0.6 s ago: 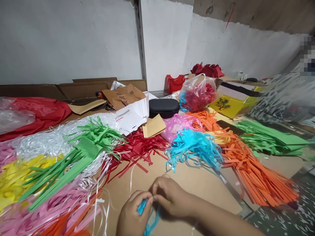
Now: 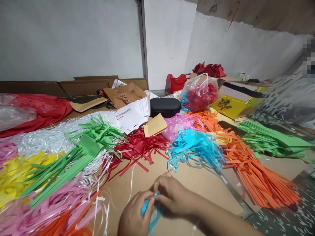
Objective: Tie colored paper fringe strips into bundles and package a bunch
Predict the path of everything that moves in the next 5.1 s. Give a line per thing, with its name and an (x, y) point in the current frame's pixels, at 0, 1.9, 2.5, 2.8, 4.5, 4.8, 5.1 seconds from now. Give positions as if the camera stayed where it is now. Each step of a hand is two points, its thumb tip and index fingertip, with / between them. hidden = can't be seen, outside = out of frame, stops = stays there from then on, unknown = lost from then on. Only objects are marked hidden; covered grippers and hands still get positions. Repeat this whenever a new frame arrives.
blue paper fringe bundle: (150, 213) hidden outside outside outside outside outside
right hand: (157, 199)/(154, 194) (132, 214)/(132, 213) (130, 235)/outside outside/(140, 206) (131, 223)/(138, 225) (131, 217)/(139, 217) (133, 215)/(140, 217)

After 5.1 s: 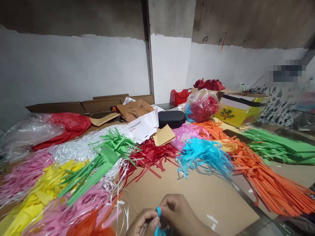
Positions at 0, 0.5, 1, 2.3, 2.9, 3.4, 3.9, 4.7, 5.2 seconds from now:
blue paper fringe bundle: (159, 226) outside outside (104, 203) stops
red paper fringe strip: hidden hidden hidden hidden (149, 155) (144, 156) (143, 183) (168, 203) (169, 197)
right hand: (154, 210)/(159, 215) (161, 225)/(163, 219) (162, 222)/(161, 226) (156, 158)/(157, 158) (159, 159)/(161, 156) (149, 179)/(153, 170) outside/(149, 211) (185, 218)/(180, 213) (181, 191)/(183, 195)

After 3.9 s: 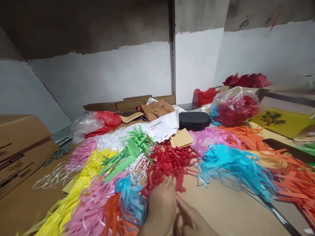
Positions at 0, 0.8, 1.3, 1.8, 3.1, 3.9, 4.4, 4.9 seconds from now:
red paper fringe strip: (161, 178) (184, 204) (186, 200) (186, 202) (186, 196) (188, 196) (187, 197) (189, 198)
left hand: (169, 189)/(176, 179) (179, 218)/(188, 214) (175, 195)/(176, 200) (173, 197)/(173, 199) (176, 193)/(176, 199) (182, 194)/(184, 197) (174, 200)/(179, 201) unknown
right hand: (175, 233)/(165, 205) (202, 226)/(197, 219) (200, 197)/(202, 202) (198, 195)/(199, 200) (198, 192)/(200, 197) (195, 196)/(194, 192) (200, 197)/(198, 195) (202, 196)/(205, 198)

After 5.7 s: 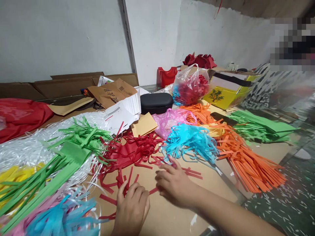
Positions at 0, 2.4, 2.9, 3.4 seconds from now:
red paper fringe strip: (152, 191) (135, 211) (140, 216) (145, 221)
right hand: (160, 187)/(160, 186) (137, 203)/(147, 199) unknown

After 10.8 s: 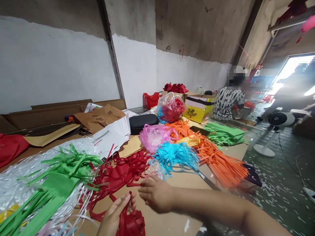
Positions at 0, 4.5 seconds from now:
right hand: (145, 202)/(140, 196) (136, 216)/(131, 222)

